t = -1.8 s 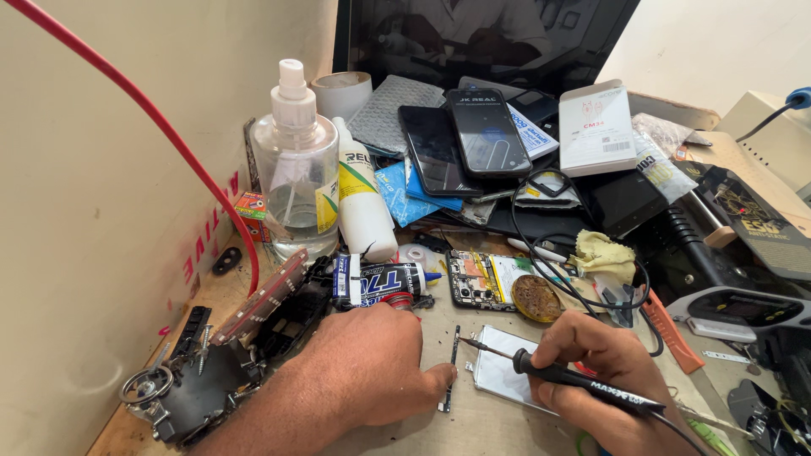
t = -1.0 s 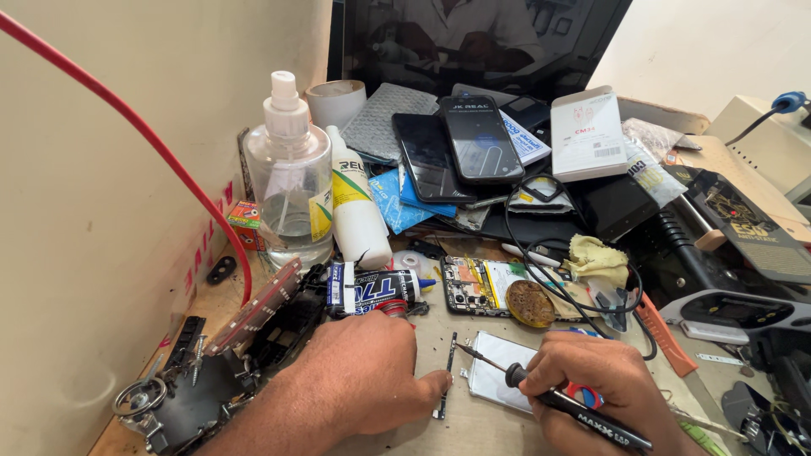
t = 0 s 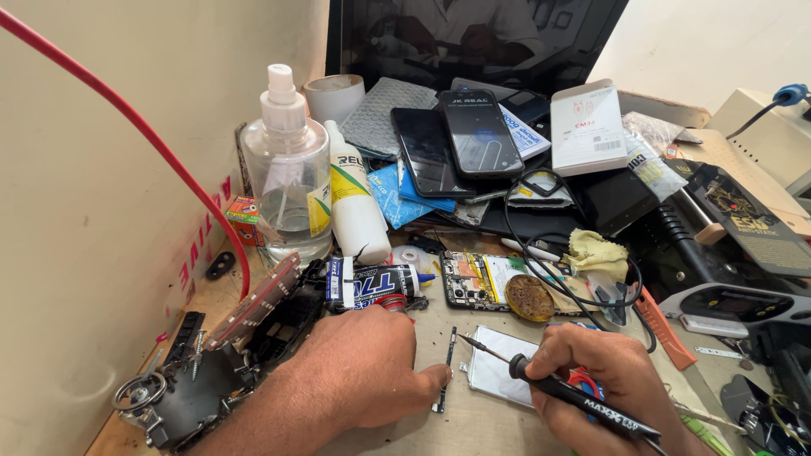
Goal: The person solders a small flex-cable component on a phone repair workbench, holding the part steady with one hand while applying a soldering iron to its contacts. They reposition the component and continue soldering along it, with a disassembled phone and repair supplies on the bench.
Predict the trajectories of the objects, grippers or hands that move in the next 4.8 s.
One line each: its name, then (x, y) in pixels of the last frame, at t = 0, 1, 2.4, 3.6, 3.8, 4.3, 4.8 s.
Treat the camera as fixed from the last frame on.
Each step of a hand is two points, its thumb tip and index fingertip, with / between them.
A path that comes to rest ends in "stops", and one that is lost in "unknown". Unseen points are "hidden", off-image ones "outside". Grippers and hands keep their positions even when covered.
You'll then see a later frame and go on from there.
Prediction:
black soldering iron: (559, 390) (561, 384) (558, 379) (564, 368) stops
right hand: (540, 396)/(545, 378) (544, 396)/(548, 373) (548, 399)/(537, 382) (548, 386)/(549, 360) stops

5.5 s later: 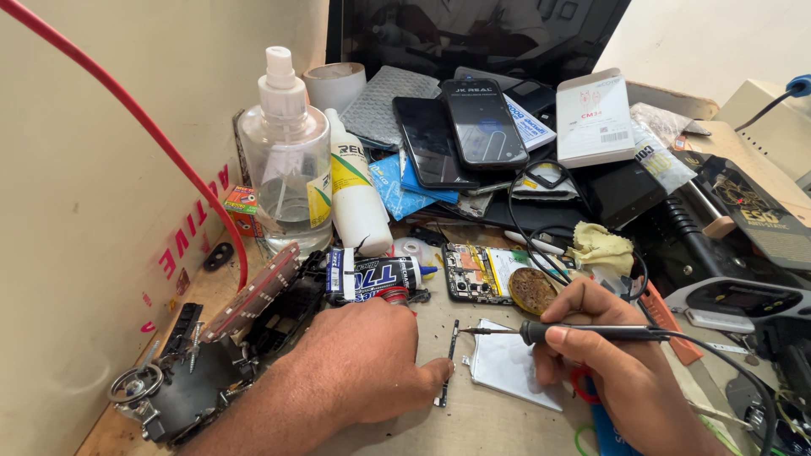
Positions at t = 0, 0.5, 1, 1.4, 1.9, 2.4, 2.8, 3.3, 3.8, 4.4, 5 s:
red solder wire spool: (394, 294) (394, 294) (394, 294) (394, 294) (394, 294) (394, 294) (394, 294) (394, 294) (412, 251) (435, 194) (402, 251)
left hand: (441, 377)/(380, 379) (441, 377)/(380, 378) (441, 377)/(380, 377) (440, 375)/(379, 379) (440, 377)/(378, 381) (441, 376)/(377, 383) (439, 376)/(378, 382) (456, 385)/(385, 402) (395, 349)/(400, 320) (431, 191)/(471, 175) (417, 229)/(432, 242)

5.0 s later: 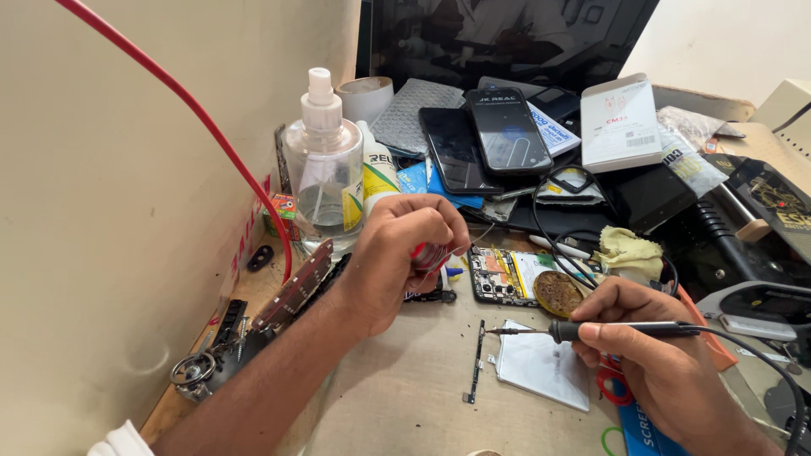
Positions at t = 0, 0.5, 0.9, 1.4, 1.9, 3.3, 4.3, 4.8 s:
red solder wire spool: (428, 253) (432, 236) (438, 239) (430, 231) (425, 233) (424, 245) stops
left hand: (442, 232)/(457, 244) (480, 251)/(476, 244) (493, 265)/(484, 247) (481, 238)/(480, 229) (470, 236)/(476, 229) (458, 253)/(467, 253) (455, 256)/(463, 255) (456, 253)/(455, 250)

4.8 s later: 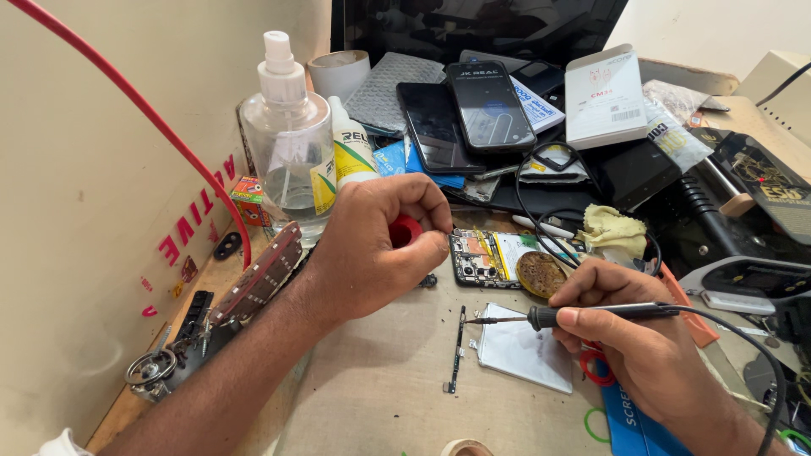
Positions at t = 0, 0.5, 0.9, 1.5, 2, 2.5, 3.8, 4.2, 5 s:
black soldering iron: (570, 314) (571, 313) (571, 314) (570, 314) (570, 314) (570, 316) (571, 315) (602, 298) (599, 365)
red solder wire spool: (404, 233) (406, 232) (409, 230) (416, 230) (407, 224) (407, 229) (421, 251) (435, 292) (421, 357)
left hand: (435, 236)/(434, 233) (436, 233)/(431, 223) (435, 234)/(436, 215) (438, 232)/(444, 212) (433, 225)/(434, 214) (432, 228)/(433, 221) (439, 259)/(437, 243) (452, 308)/(453, 289) (415, 371)/(433, 372)
right hand: (570, 315)/(560, 309) (570, 314)/(560, 308) (570, 313)/(560, 307) (569, 315)/(559, 308) (569, 313)/(559, 309) (569, 315)/(560, 311) (572, 314)/(560, 308) (596, 290)/(589, 284) (601, 360)/(601, 335)

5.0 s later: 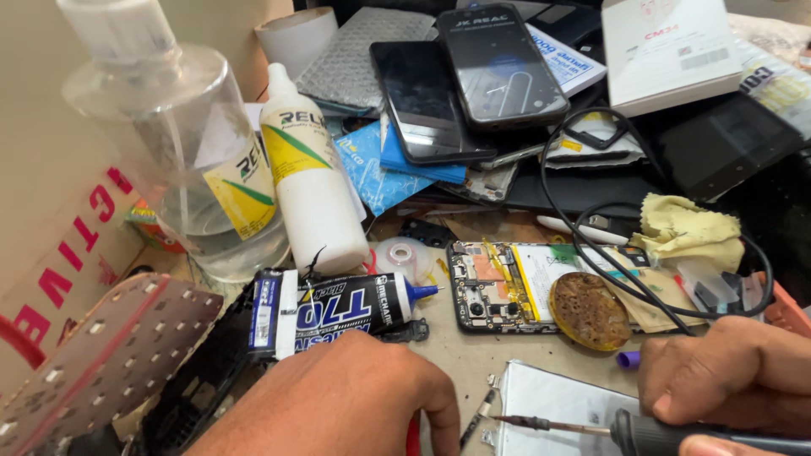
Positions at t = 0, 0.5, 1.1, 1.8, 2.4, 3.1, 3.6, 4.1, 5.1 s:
black soldering iron: (684, 442) (690, 436) (679, 436) (679, 358) (687, 349) (685, 354) (674, 358) (662, 362) (671, 362)
red solder wire spool: (414, 436) (429, 445) (429, 445) hidden hidden (428, 332) (433, 327) (423, 321) (427, 333)
thin black flex circuit strip: (473, 427) (484, 431) (482, 439) (451, 414) (445, 438) stops
left hand: outside outside outside (444, 446)/(419, 435) (455, 358)/(443, 362) (462, 374)/(439, 312) (451, 365)/(430, 299) (438, 362)/(430, 290) (446, 366)/(423, 346)
right hand: (686, 432)/(683, 394) (722, 425)/(696, 400) (691, 429)/(682, 391) (689, 365)/(676, 341) (687, 342)/(663, 320) (672, 348)/(654, 328) (660, 353)/(659, 331) (645, 361)/(648, 337) (656, 357)/(655, 336)

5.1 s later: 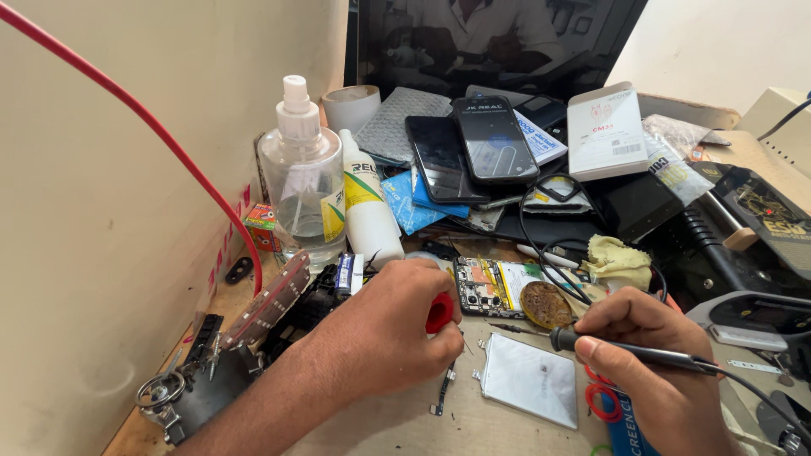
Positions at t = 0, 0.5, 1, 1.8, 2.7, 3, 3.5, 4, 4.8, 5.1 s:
black soldering iron: (601, 346) (585, 359) (575, 363) (579, 360) (569, 366) stops
left hand: (452, 332)/(436, 321) (449, 332)/(434, 318) (447, 327)/(432, 321) (444, 325)/(429, 318) (444, 334)/(424, 326) (443, 332)/(427, 325) (441, 334)/(424, 326) (437, 339)/(422, 333) (427, 336)/(420, 338) (428, 336)/(420, 338)
right hand: (591, 342)/(592, 329) (574, 363)/(578, 345) (565, 369)/(569, 348) (565, 363)/(569, 345) (559, 371)/(561, 347) stops

